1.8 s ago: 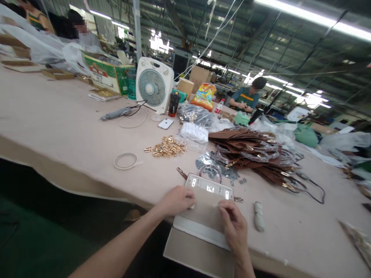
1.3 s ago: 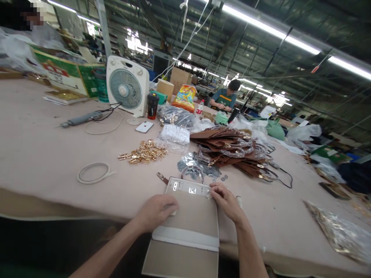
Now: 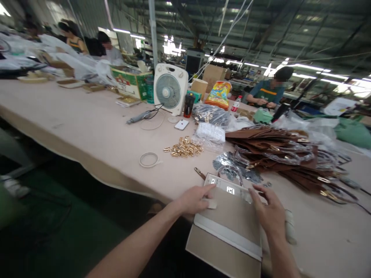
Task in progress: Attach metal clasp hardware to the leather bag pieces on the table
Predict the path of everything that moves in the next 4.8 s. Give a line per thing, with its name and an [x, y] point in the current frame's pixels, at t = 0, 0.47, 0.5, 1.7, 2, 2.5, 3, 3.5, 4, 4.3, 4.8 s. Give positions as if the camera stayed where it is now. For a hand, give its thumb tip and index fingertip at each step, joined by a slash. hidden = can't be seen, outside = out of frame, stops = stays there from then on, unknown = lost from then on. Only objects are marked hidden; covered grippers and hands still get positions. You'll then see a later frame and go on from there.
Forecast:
brown leather bag panel with beige backing: [227, 230] [226, 229] [226, 229] [227, 223] [227, 222] [226, 221] [223, 222] [227, 228] stops
long beige tape strip: [212, 204] [208, 202] [208, 202] [204, 206] [204, 204] stops
left hand: [207, 205]/[216, 185] [208, 207]/[216, 186] [208, 207]/[216, 186] [211, 200]/[208, 203] [211, 199]/[209, 203] [211, 198]/[209, 202] [213, 200]/[211, 203] [205, 208]/[213, 187] [207, 206]/[207, 201] [208, 205]/[207, 206] [209, 204]/[206, 207]
right hand: [249, 190]/[251, 186] [210, 202]/[206, 195] [210, 203]/[207, 195] [244, 192]/[240, 192] [234, 185]/[232, 188] [231, 187]/[230, 185] [234, 181]/[231, 179] [213, 204]/[210, 196] [208, 201]/[205, 204] stops

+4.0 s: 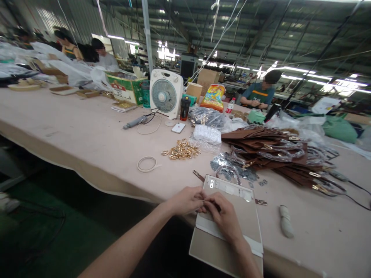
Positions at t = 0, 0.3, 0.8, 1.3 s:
brown leather bag panel with beige backing: [227, 229] [227, 229] [227, 229] [224, 220]
right hand: [207, 202]/[204, 204] [208, 203]/[205, 206] [209, 203]/[206, 206] [221, 183]/[218, 184]

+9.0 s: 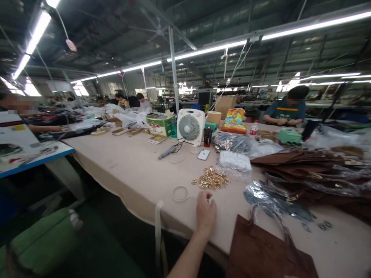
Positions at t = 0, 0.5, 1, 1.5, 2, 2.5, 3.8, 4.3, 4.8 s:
brown leather bag panel with beige backing: [268, 255] [268, 260] [268, 265] outside outside outside outside outside [265, 239]
small gold clasp stud: hidden hidden [219, 204] [269, 235] [268, 237] [284, 234] [255, 228] [250, 226] hidden
left hand: [212, 204]/[213, 197] [204, 191]/[205, 190] [216, 204]/[218, 206] [263, 237]/[267, 239] [264, 244]/[272, 245] [257, 238]/[249, 226] [246, 222]/[246, 215] [247, 225]/[249, 218] [249, 228]/[248, 222]

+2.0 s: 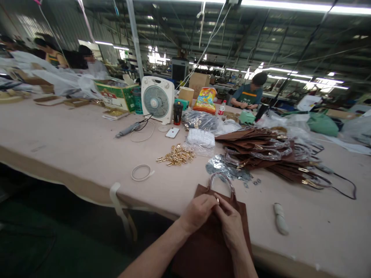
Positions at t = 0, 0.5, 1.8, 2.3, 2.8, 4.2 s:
brown leather bag panel with beige backing: [212, 241] [208, 241] [213, 235] [212, 236] [215, 201] [226, 232]
small gold clasp stud: [217, 200] [229, 195] [208, 194] [204, 193] hidden [210, 198]
left hand: [214, 206]/[220, 205] [210, 201]/[205, 193] [202, 191]/[203, 185] [203, 193]/[205, 187] [205, 194]/[205, 190] [201, 195]/[205, 191]
right hand: [215, 203]/[215, 195] [230, 199]/[229, 196] [208, 198]/[210, 197] [206, 196]/[208, 193] unknown

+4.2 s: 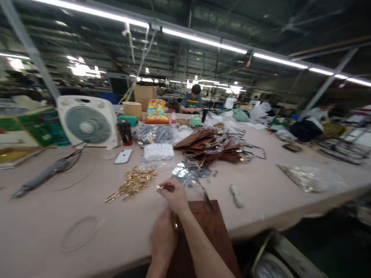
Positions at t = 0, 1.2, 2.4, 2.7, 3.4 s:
brown leather bag panel with beige backing: [203, 241] [200, 254] [205, 257] [204, 255] [202, 256]
small gold clasp stud: [159, 188] [206, 205] [210, 199] [209, 201] [206, 202]
left hand: [171, 216]/[175, 209] [197, 197]/[205, 191] [209, 211]/[196, 200] [212, 211]/[196, 198] [208, 209]/[198, 198]
right hand: [159, 190]/[160, 188] [208, 209]/[209, 208] [211, 200]/[211, 200] [211, 201]/[210, 200] [208, 202]/[207, 201]

